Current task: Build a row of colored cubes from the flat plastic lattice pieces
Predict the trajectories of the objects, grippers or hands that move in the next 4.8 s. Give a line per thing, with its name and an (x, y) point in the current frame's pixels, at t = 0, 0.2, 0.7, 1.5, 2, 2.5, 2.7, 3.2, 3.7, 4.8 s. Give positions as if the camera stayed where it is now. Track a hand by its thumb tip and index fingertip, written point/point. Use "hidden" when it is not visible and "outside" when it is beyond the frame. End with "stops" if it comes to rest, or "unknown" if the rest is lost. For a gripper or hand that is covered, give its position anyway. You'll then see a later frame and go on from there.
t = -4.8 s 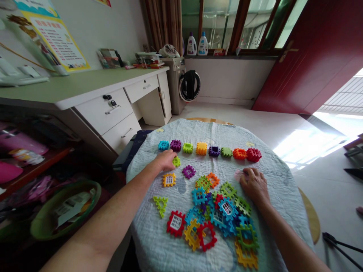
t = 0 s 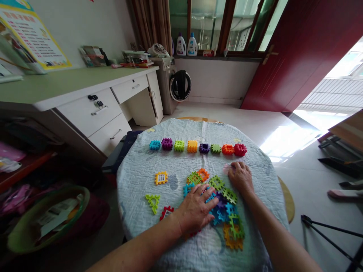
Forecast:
green square lattice piece: (230, 196) (230, 196) (230, 196) (230, 196) (230, 196) (226, 193) (228, 180) (219, 177) (225, 175) (224, 176)
green square lattice piece: (217, 184) (217, 184) (217, 184) (217, 184) (217, 184) (217, 184) (217, 184) (217, 178) (224, 176) (223, 176)
light green window lattice piece: (194, 178) (190, 175) (184, 171) (182, 166) stops
green square frame piece: (236, 226) (236, 226) (236, 226) (216, 205) (194, 195) stops
red round-hole frame piece: hidden hidden hidden (177, 211) (172, 210) (165, 209) stops
yellow arched lattice piece: hidden hidden hidden (168, 217) (165, 215) (161, 213) stops
red window lattice piece: (167, 214) (184, 227) (175, 225) (162, 221) stops
yellow lattice piece: (233, 238) (233, 238) (233, 238) (200, 204) (183, 195) stops
blue square frame piece: (189, 189) (185, 187) (176, 181) stops
left hand: (215, 219)/(219, 201) (203, 211)/(206, 191) (199, 209)/(197, 188) (209, 226)/(211, 225) (178, 209)/(188, 205) (153, 172)/(154, 168) stops
right hand: (231, 169)/(231, 166) (231, 169)/(231, 166) (231, 170)/(231, 166) (231, 170)/(231, 166) (232, 178)/(227, 172) (231, 201)/(222, 184) (234, 188)/(222, 173) (225, 185)/(213, 171) (226, 182)/(226, 173) (226, 184)/(223, 170)

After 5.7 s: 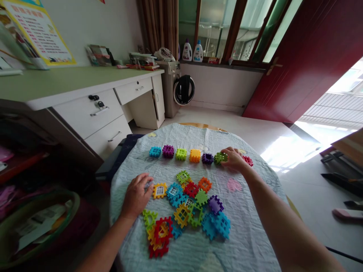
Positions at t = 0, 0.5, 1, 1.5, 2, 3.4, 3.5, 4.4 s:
light green solid square piece: (201, 197) (201, 197) (201, 197) (201, 197) hidden hidden hidden (209, 196)
green square frame piece: (196, 215) (196, 215) (196, 215) (196, 215) (196, 215) (210, 221) (210, 225) (209, 229)
right hand: (222, 163)/(220, 154) (221, 163)/(219, 151) (225, 189)/(222, 184) (224, 188)/(221, 182) (208, 199)/(200, 196) (215, 203)/(204, 194) (216, 207)/(202, 190) (209, 202)/(207, 190)

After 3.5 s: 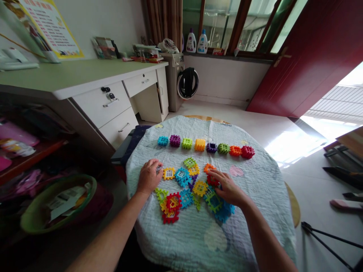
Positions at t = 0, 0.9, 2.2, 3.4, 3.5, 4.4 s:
light green solid square piece: hidden (213, 179) (201, 165) (213, 176) (212, 177) (224, 148)
light green window lattice piece: (189, 163) (189, 163) (199, 167) (213, 178) (211, 179) (224, 149)
right hand: (219, 188)/(206, 174) (213, 184)/(211, 174) (200, 166)/(199, 159) (214, 184)/(211, 172) (213, 186)/(210, 174) (226, 156)/(226, 148)

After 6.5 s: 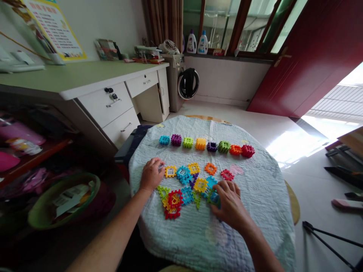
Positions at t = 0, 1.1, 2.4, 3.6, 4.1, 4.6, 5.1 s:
yellow square frame piece: (194, 168) (194, 168) (194, 168) (196, 169) (200, 154) (197, 165) (195, 165)
green square frame piece: (214, 197) (224, 146) stops
left hand: (162, 168)/(163, 165) (162, 167)/(163, 165) (162, 168)/(163, 165) (199, 174)/(201, 170) (198, 160)/(201, 160) (196, 171)/(196, 163) (193, 170)/(193, 160)
right hand: (214, 204)/(210, 191) (227, 149)/(223, 140) (237, 170)/(238, 167) stops

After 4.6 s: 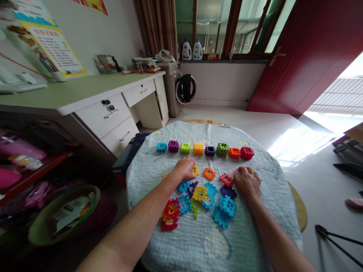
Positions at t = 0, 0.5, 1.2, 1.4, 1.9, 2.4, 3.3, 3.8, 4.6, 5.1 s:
yellow window lattice piece: (166, 175) (166, 175) (166, 175) (169, 178) (169, 179) (193, 153) (200, 145) stops
yellow square frame piece: (195, 170) (193, 170) (177, 164) (169, 175) (170, 178) (193, 152) (200, 145) (197, 144) stops
red round-hole frame piece: (172, 209) (172, 209) (172, 209) (172, 209) (172, 209) (172, 209) (172, 209) (172, 209) (173, 185) (174, 184)
yellow arched lattice piece: (168, 213) (168, 213) (168, 213) (168, 213) (168, 213) (168, 213) (168, 213) (168, 213) (171, 187) (169, 188)
left hand: (195, 177)/(194, 168) (191, 176)/(191, 166) (176, 171)/(178, 163) (168, 182)/(170, 174) (168, 185)/(168, 178) (191, 159)/(191, 152) (199, 152)/(202, 138) (175, 198)/(178, 192) (171, 193)/(175, 178) (170, 190)/(175, 178)

